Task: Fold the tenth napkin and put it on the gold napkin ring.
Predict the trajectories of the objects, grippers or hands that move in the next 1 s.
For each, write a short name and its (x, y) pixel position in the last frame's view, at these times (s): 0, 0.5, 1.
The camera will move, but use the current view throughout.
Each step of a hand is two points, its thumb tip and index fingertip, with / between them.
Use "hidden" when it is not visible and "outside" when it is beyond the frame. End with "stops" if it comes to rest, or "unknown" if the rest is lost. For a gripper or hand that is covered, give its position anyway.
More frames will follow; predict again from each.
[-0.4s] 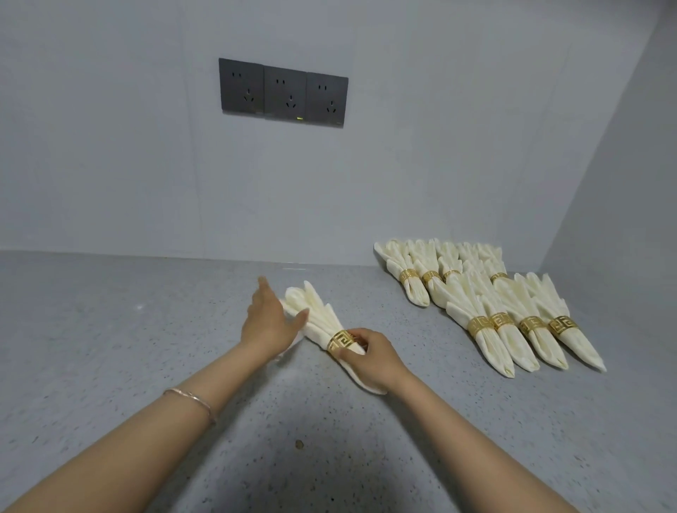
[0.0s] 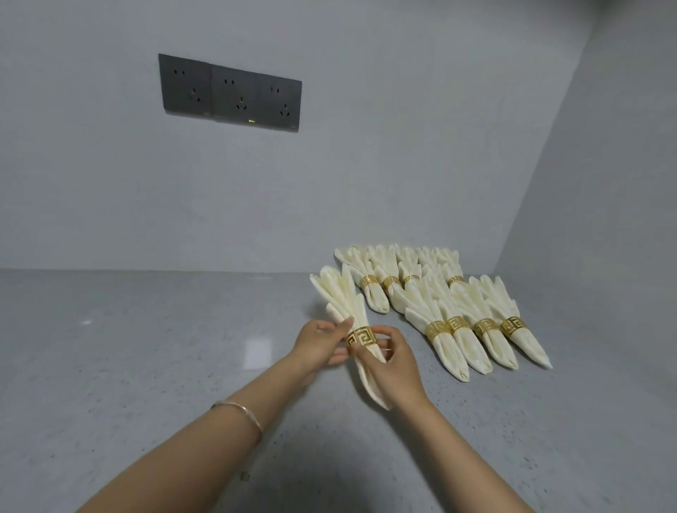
folded cream napkin with gold ring: (359, 334) (408, 335) (413, 333)
left hand: (353, 317)/(342, 329) (401, 320)/(391, 326) (404, 318)/(393, 330)
right hand: (353, 343)/(367, 330) (426, 347)/(443, 326) (424, 351)/(444, 326)

